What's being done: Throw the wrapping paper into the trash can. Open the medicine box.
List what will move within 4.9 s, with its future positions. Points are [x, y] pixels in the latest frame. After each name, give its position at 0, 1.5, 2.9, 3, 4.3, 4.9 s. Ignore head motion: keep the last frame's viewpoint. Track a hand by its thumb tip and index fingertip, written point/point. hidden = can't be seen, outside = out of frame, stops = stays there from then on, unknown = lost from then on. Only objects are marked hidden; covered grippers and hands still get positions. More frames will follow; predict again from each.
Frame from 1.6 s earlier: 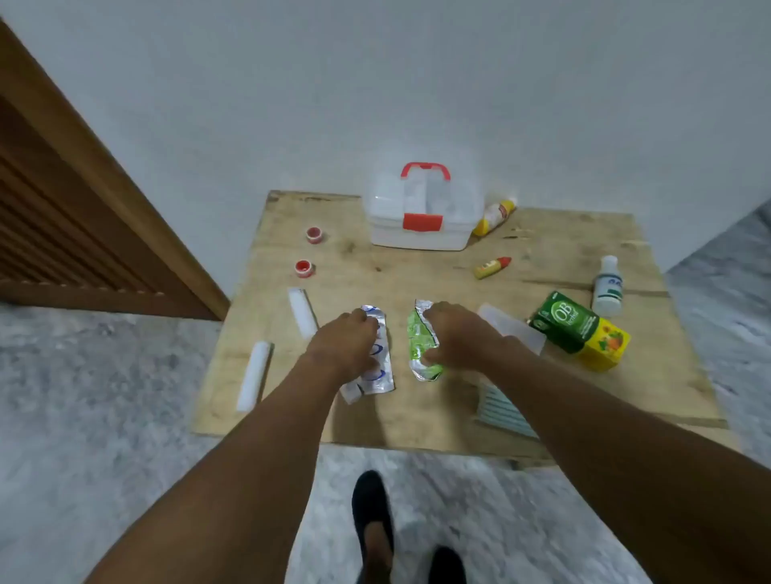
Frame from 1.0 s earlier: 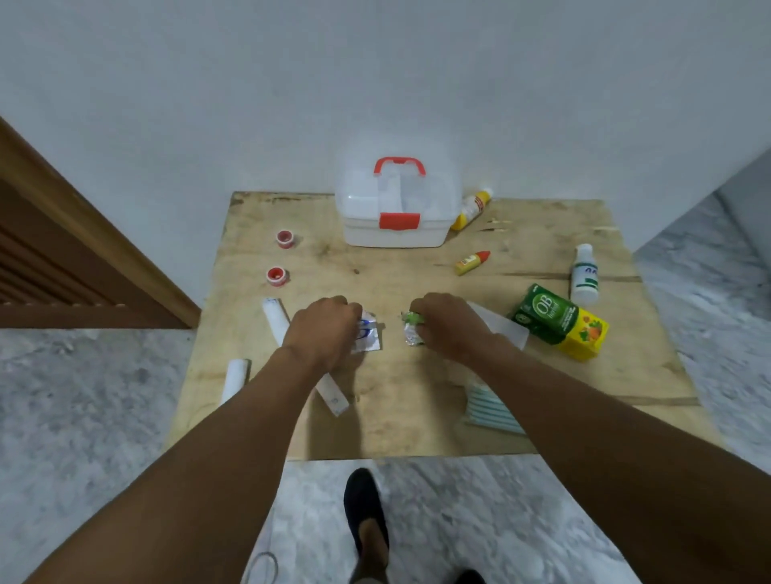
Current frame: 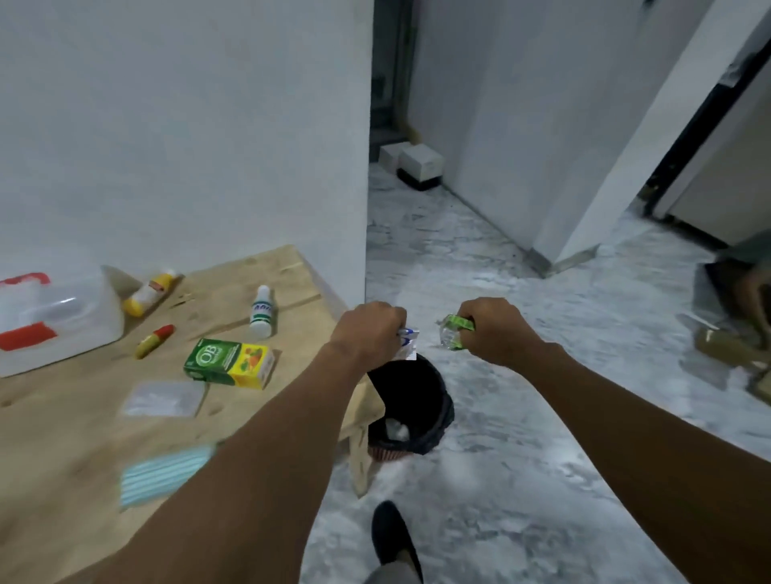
blue and white wrapper: [407, 341] [398, 408] hidden hidden hidden hidden
green wrapper: [454, 331] [403, 399] hidden hidden hidden hidden
left hand: [402, 329]/[398, 322] [392, 425]/[390, 414] [181, 360]/[129, 355] [92, 403]/[36, 397] outside outside
right hand: [468, 333]/[466, 328] [421, 397]/[415, 393] [269, 288]/[264, 259] [197, 318]/[196, 284] [6, 326]/[15, 345] [2, 329]/[23, 344]

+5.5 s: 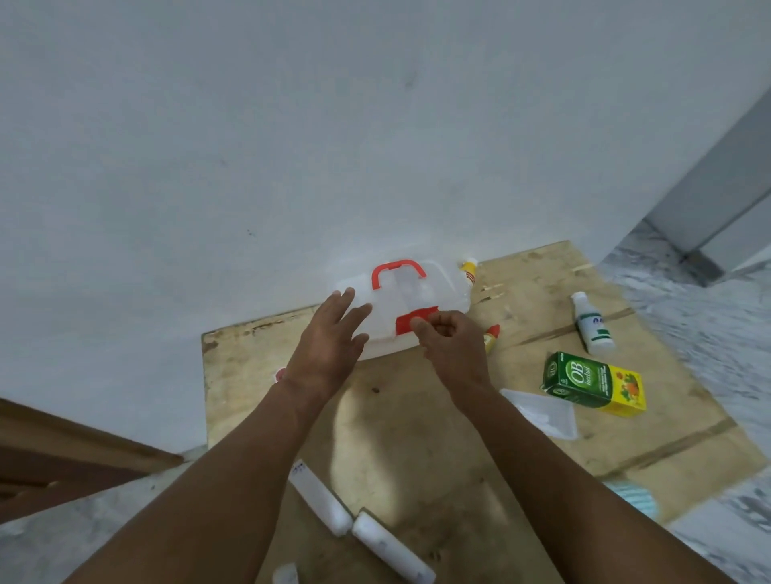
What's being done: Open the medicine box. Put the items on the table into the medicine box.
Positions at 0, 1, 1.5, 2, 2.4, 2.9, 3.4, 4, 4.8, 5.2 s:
clear medicine box lid with red handle and latch: [404, 293] [398, 296] [401, 297] [401, 245] stops
green and yellow medicine carton: [594, 383] [594, 383] [594, 383] [594, 383] [594, 383] [594, 383] [594, 383] [568, 375] [562, 333] [457, 315]
left hand: [358, 342]/[360, 311] [370, 341]/[341, 306] [391, 356]/[356, 325] [398, 366]/[356, 322] [412, 364]/[358, 323] [397, 373]/[354, 329] [400, 370]/[352, 331] [429, 384]/[364, 327] [423, 379]/[372, 322] [426, 380]/[370, 325]
right hand: [415, 314]/[424, 318] [435, 315]/[436, 310] [446, 304]/[447, 302] [444, 201]/[436, 194] [430, 224]/[430, 203] [430, 219]/[427, 200] [438, 231]/[430, 201] [565, 386]/[568, 343] [599, 357]/[590, 312] [495, 322]/[492, 285]

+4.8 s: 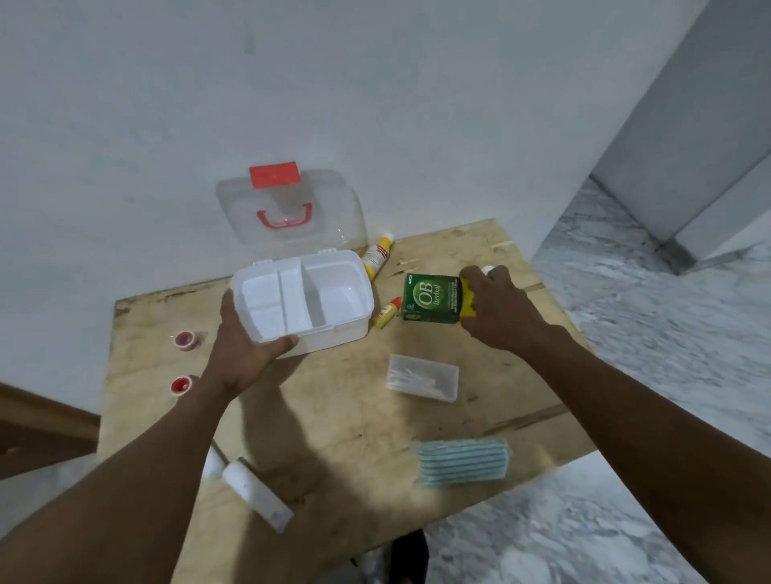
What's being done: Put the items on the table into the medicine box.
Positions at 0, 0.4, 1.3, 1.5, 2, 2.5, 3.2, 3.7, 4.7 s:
green and yellow medicine carton: [443, 299] [335, 280] [312, 289] [314, 291] [318, 296] stops
pack of teal face masks: [461, 461] [461, 461] [461, 461] [461, 461] [461, 461] [446, 464] [367, 337] [334, 297] hidden
left hand: [297, 338]/[250, 284] [296, 338]/[247, 287] [296, 322]/[251, 281] [296, 325]/[252, 281] [294, 337]/[244, 290] stops
right hand: [466, 319]/[463, 278] [368, 285]/[368, 251] [301, 313]/[319, 271] [311, 310]/[324, 271] [366, 323]/[368, 304] [463, 467]/[453, 419] [374, 356]/[370, 319] [359, 282]/[353, 269] [316, 319]/[323, 310]

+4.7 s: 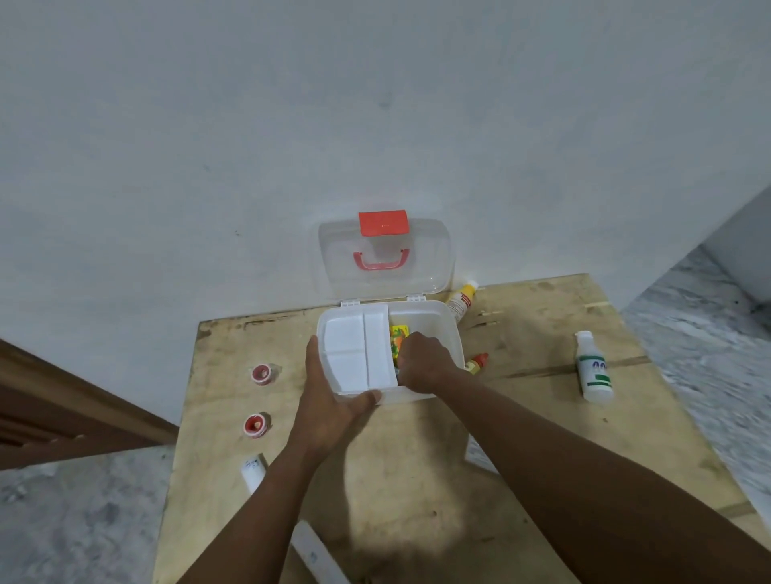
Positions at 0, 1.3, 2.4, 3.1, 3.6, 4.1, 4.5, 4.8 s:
clear cotton swab case: [481, 455] [500, 450] [425, 335] [402, 334] stops
right hand: [395, 371]/[403, 362] [528, 483]/[531, 436] [443, 353]/[448, 319] [397, 349]/[404, 324] [392, 346]/[398, 317] [416, 335]/[424, 314] [496, 368]/[507, 356] [560, 375]/[569, 368]

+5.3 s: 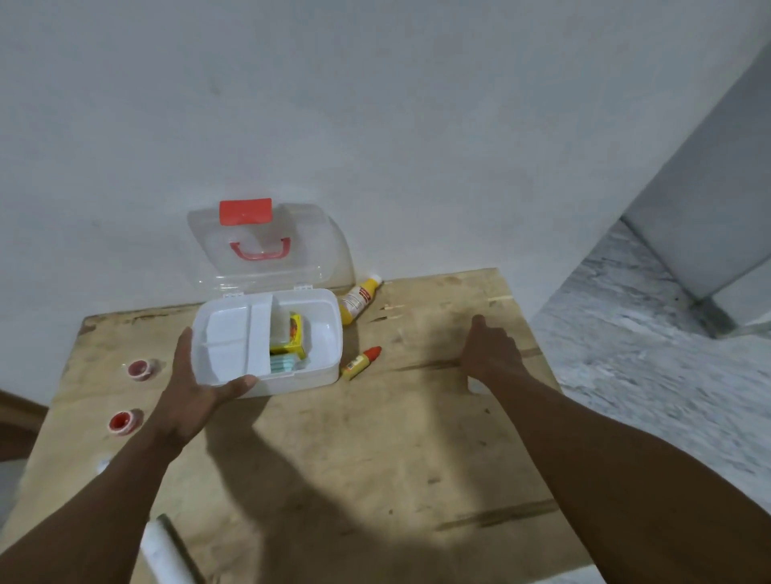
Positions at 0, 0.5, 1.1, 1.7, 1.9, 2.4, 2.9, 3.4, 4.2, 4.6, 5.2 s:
white bottle with green label: [479, 371] [468, 369] [316, 303] [307, 320] [310, 319] [312, 318] [310, 306] stops
yellow bottle with white cap: [359, 299] [359, 299] [359, 299] [359, 299] [359, 299] [359, 299] [359, 299] [356, 302] [309, 304] [311, 329] [321, 326]
left hand: [257, 380]/[219, 324] [262, 376]/[221, 325] [255, 380]/[204, 324] [254, 375]/[200, 323] [254, 372]/[200, 322] [251, 371]/[205, 321] [244, 374]/[202, 322] [256, 371]/[209, 315] [254, 375]/[204, 321] [249, 373]/[215, 326] [251, 368]/[211, 319]
right hand: [474, 343]/[476, 330] [455, 352]/[463, 326] [302, 305]/[325, 264] [301, 319]/[309, 290] [315, 309]/[315, 290] [320, 314]/[316, 292] [375, 285]/[386, 283] [352, 283]/[378, 278] [311, 310]/[326, 269] [310, 346]/[309, 310] [325, 337]/[327, 307]

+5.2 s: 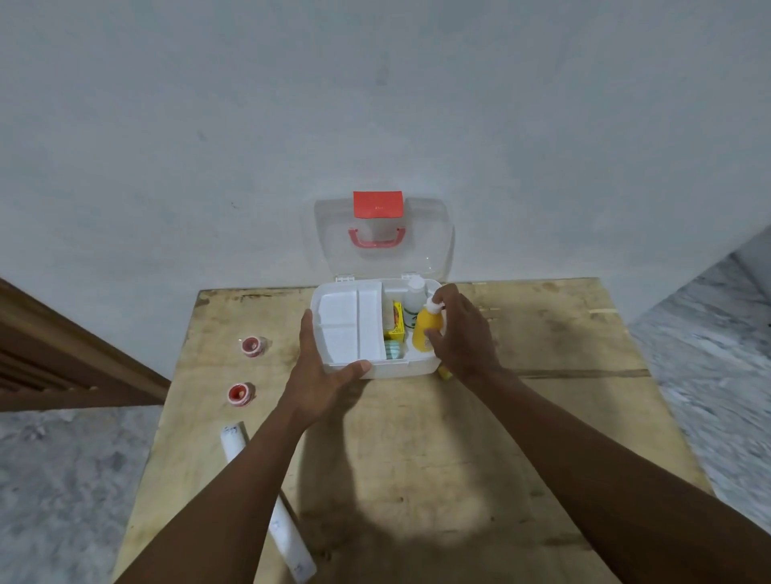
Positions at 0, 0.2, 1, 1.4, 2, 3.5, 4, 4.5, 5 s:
small yellow bottle with red cap: [445, 372] [445, 372] [454, 364] [453, 361] [465, 322] [410, 339] stops
left hand: [371, 360]/[330, 307] [370, 359]/[329, 305] [368, 366]/[324, 306] [367, 361]/[330, 306] [365, 363]/[321, 306] [363, 360]/[327, 306] [366, 360]/[326, 307] [371, 360]/[338, 308] [370, 360]/[313, 321]
right hand: [432, 335]/[438, 306] [433, 336]/[438, 305] [470, 352]/[481, 354] [454, 358]/[464, 354] [461, 328]/[473, 306] [404, 332]/[409, 327] [425, 372]/[453, 312] [414, 368]/[423, 289] [411, 365]/[430, 287]

